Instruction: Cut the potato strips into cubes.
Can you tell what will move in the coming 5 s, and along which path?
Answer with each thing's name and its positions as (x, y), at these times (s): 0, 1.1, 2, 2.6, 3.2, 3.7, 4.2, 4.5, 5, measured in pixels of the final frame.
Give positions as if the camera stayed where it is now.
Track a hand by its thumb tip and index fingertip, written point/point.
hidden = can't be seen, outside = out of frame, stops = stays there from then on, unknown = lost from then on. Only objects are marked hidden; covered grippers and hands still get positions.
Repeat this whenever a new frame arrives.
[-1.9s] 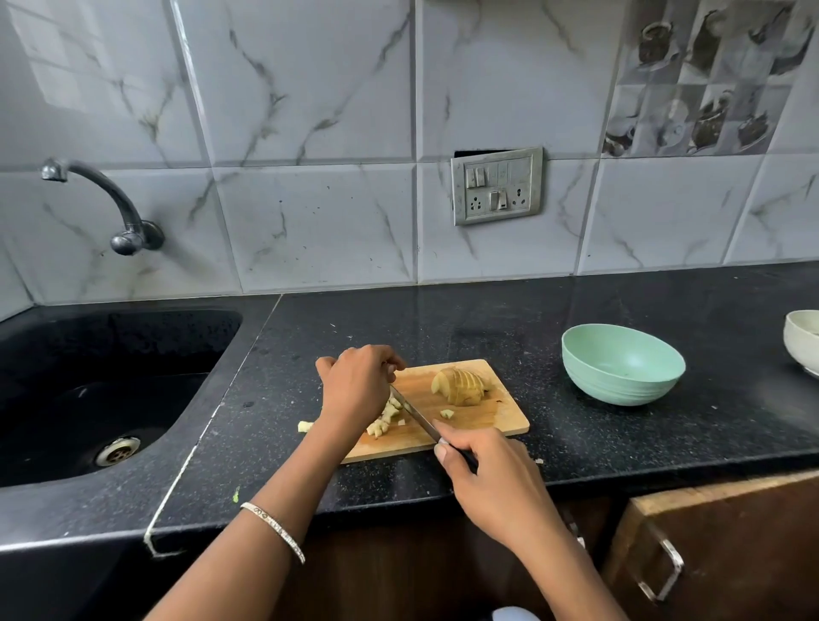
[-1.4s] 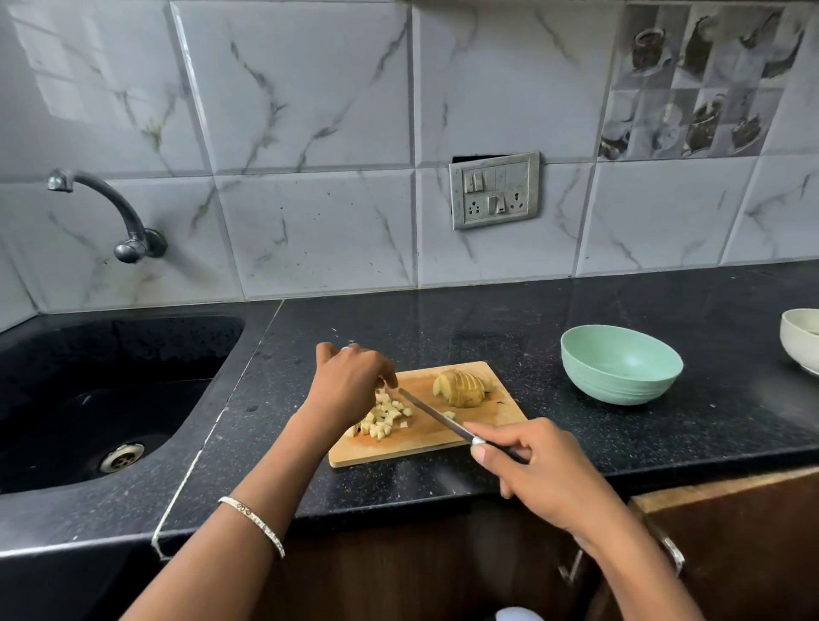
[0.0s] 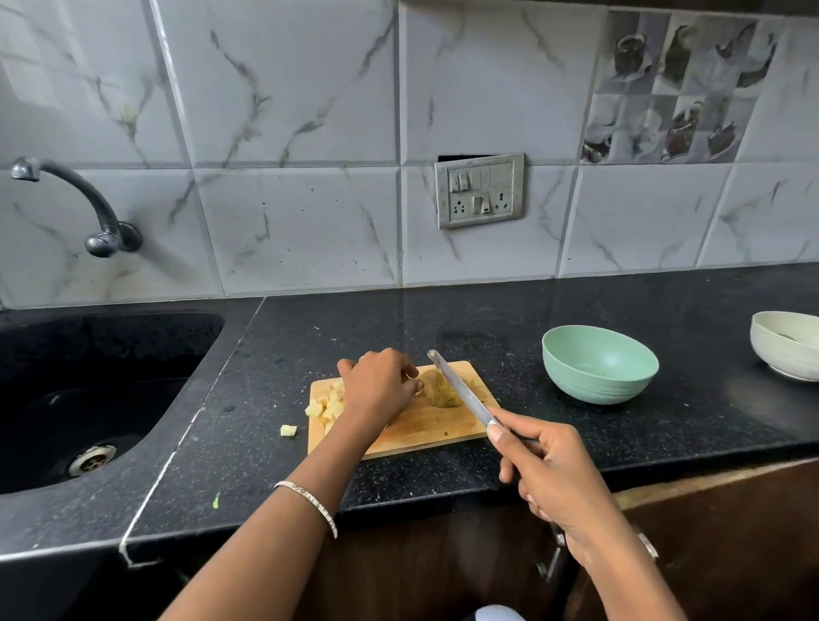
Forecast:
small kitchen knife: (470, 397) (427, 411) (416, 416) (428, 396) (418, 408) (435, 418) (475, 392) (480, 398) (485, 404)
small bunch of potato strips: (417, 385) (400, 397) (392, 401) (385, 401) (379, 409) (374, 411) hidden hidden hidden
left hand: (419, 373)/(417, 368) (397, 386)/(401, 381) (394, 386)/(388, 387) (380, 383)/(382, 391) (380, 373)/(382, 357) (377, 376)/(381, 371) (403, 369)/(386, 363) (441, 383)/(430, 357) (441, 385)/(435, 366)
right hand: (492, 423)/(484, 401) (441, 427)/(432, 402) (429, 428)/(425, 401) (446, 414)/(436, 387) (433, 424)/(423, 399) (461, 434)/(446, 410) (495, 415)/(485, 392) (499, 420)/(489, 397) (506, 430)/(498, 407)

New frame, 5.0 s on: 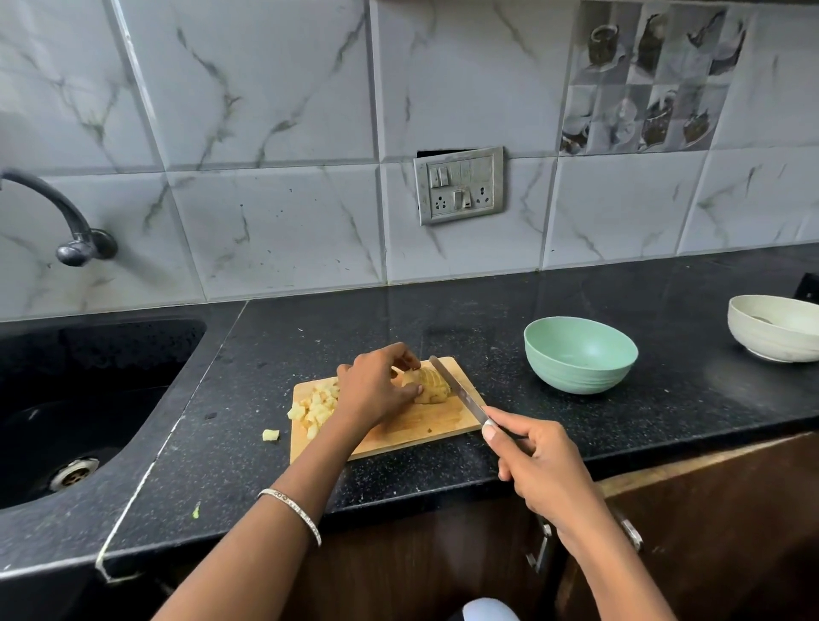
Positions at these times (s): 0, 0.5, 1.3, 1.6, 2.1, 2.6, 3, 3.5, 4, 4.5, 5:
small kitchen knife: (467, 399) (464, 402) (449, 402) (448, 404) (448, 403) (442, 399) (446, 401) (430, 412) (427, 413) (423, 411) (411, 402)
potato slice cut into strips: (413, 380) (410, 380) (410, 380) (409, 381) (406, 380) (406, 380) (406, 380) (398, 389) stops
left hand: (424, 383)/(417, 364) (417, 389)/(413, 371) (419, 388)/(413, 369) (418, 388)/(412, 373) (416, 388)/(407, 374) (416, 386)/(411, 373) (414, 387)/(407, 374) (403, 400)/(396, 375) (405, 403)/(388, 371) (407, 400)/(390, 377) (404, 401)/(390, 379)
right hand: (488, 425)/(480, 402) (484, 427)/(475, 406) (466, 425)/(459, 405) (463, 426)/(457, 406) (467, 423)/(459, 403) (460, 419)/(453, 399) (463, 419)/(456, 400) (452, 434)/(444, 413) (446, 431)/(440, 410) (440, 425)/(436, 402) (423, 419)/(419, 411)

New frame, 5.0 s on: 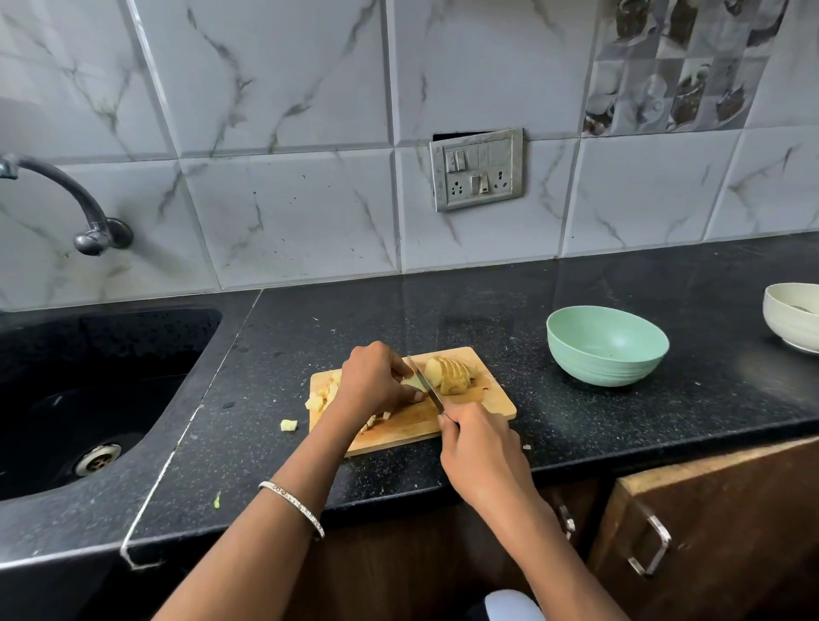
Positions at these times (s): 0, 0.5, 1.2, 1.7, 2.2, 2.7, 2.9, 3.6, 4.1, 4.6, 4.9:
small kitchen knife: (431, 393) (440, 398) (422, 393) (421, 397) (419, 399) (414, 395) (415, 396) (409, 406) (428, 403) (452, 398) (448, 406)
left hand: (423, 392)/(408, 369) (423, 393)/(407, 371) (418, 392)/(405, 372) (410, 392)/(401, 375) (410, 396)/(401, 380) (403, 392)/(399, 381) (405, 389)/(400, 379) (381, 382)/(386, 382) (393, 386)/(408, 377) (398, 383)/(386, 378) (386, 375)/(383, 373)
right hand: (444, 412)/(439, 403) (460, 416)/(451, 403) (435, 411)/(434, 398) (436, 416)/(436, 422) (427, 413)/(425, 402) (429, 412)/(423, 401) (427, 414)/(420, 416) (419, 418)/(414, 401) (413, 405)/(410, 385) (464, 417)/(458, 396) (461, 427)/(456, 401)

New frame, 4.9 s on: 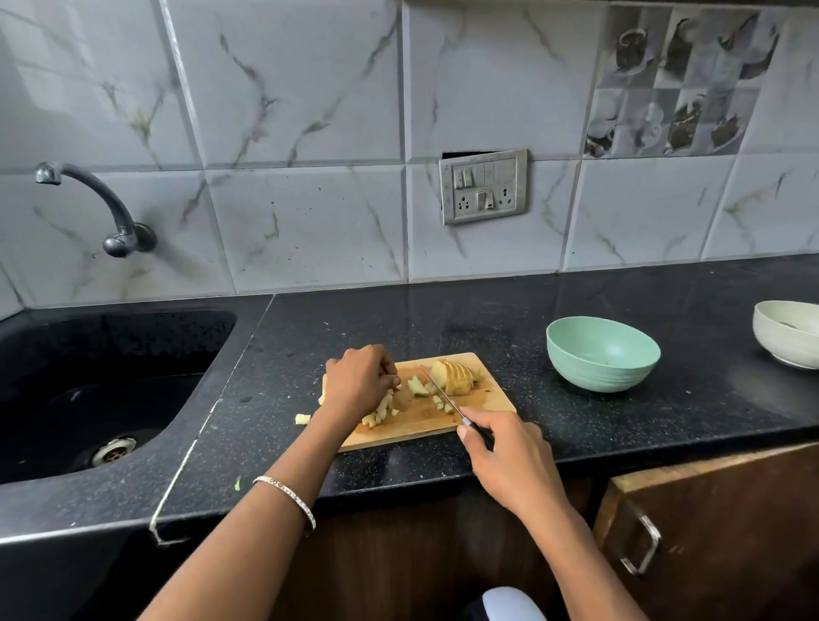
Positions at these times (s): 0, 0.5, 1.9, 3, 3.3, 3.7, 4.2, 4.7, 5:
small kitchen knife: (453, 405) (453, 396) (459, 399) (413, 417) (411, 409) (421, 403) (473, 376) (481, 383) (479, 383)
potato slice cut into strips: (417, 387) (417, 387) (411, 392) (394, 395) (384, 386) (387, 396) hidden hidden hidden
left hand: (395, 376)/(392, 373) (391, 364)/(375, 373) (439, 400)/(421, 381) (406, 419)/(415, 374) (393, 395)/(397, 361) (382, 371)/(385, 354) (457, 372)/(443, 348) (458, 389)/(451, 364) (451, 386)/(447, 364)
right hand: (464, 423)/(460, 400) (462, 412)/(459, 391) (473, 419)/(468, 401) (417, 428)/(413, 426) (429, 428)/(423, 412) (443, 425)/(436, 405) (484, 400)/(483, 383) (496, 401)/(491, 385) (495, 401)/(492, 386)

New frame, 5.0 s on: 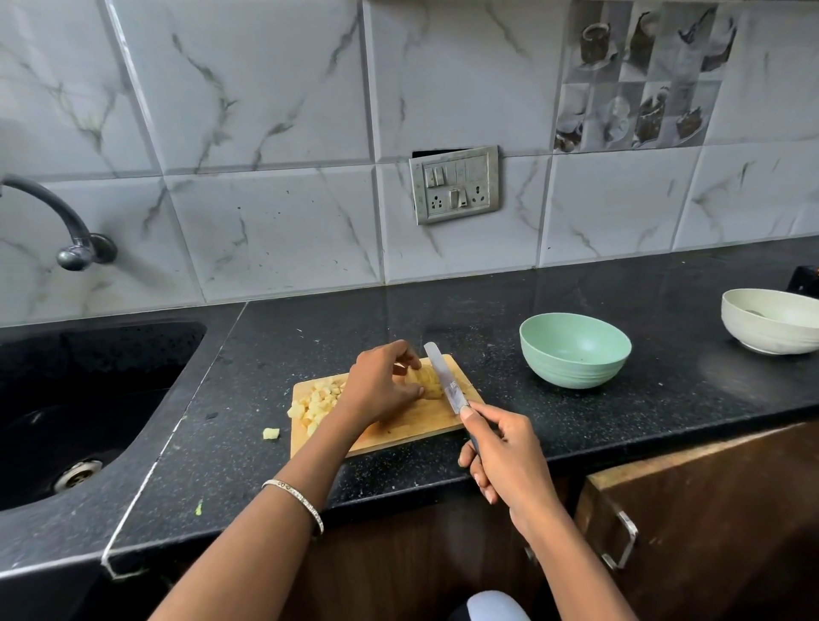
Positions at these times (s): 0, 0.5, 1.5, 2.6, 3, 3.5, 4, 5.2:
small kitchen knife: (450, 387) (437, 388) (427, 407) (428, 409) (423, 409) (421, 403) stops
potato slice cut into strips: (415, 376) (413, 380) (398, 388) stops
left hand: (424, 391)/(419, 369) (419, 389)/(413, 370) (407, 402)/(396, 363) (407, 403)/(390, 372) (403, 399)/(390, 370) stops
right hand: (467, 405)/(463, 389) (454, 411)/(452, 393) (436, 419)/(432, 409) (436, 424)/(435, 418) (429, 423)/(433, 444) (433, 416)/(441, 422) (431, 416)/(427, 405) (434, 418)/(437, 430)

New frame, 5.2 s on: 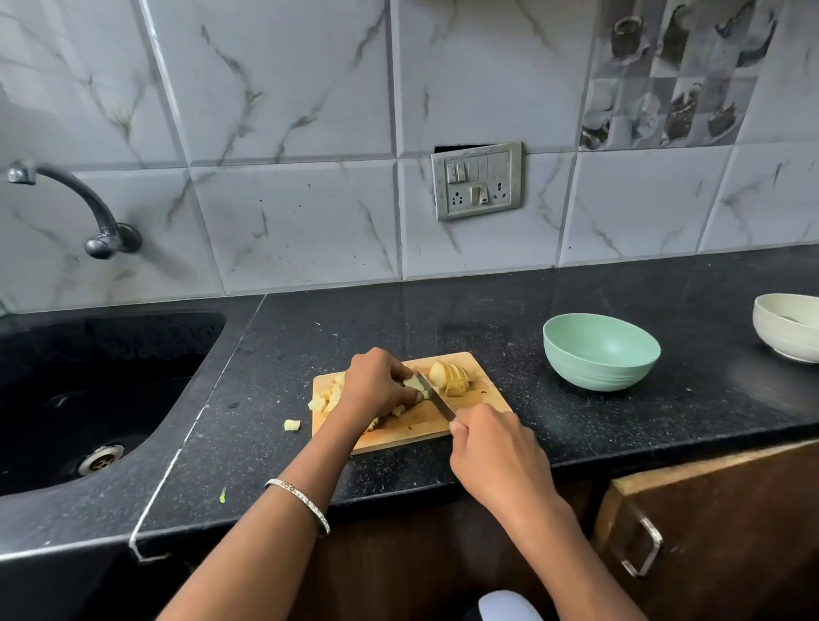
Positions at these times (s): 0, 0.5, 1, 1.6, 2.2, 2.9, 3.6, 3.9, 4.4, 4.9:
small kitchen knife: (438, 399) (431, 396) (423, 392) (426, 392) (418, 396) (426, 399) (448, 398) (449, 397) (451, 401) (429, 403)
potato slice cut into strips: (416, 384) (418, 384) (418, 383) (414, 385) (418, 384) (416, 385) (422, 385) (422, 386) (417, 386) (399, 396)
left hand: (420, 392)/(408, 370) (418, 394)/(407, 369) (419, 396)/(400, 370) (414, 394)/(400, 368) (405, 391)/(401, 370) (396, 380)/(396, 360) (426, 401)/(423, 401) (409, 387)/(412, 387) (394, 378)/(385, 379) (390, 384)/(384, 374)
right hand: (458, 416)/(460, 428) (445, 406)/(441, 405) (435, 406)/(436, 402) (445, 407)/(440, 400) (428, 417)/(428, 407) (445, 415)/(438, 421) (464, 418)/(459, 400) (466, 413)/(461, 400) (464, 415)/(463, 420) (446, 417)/(443, 403)

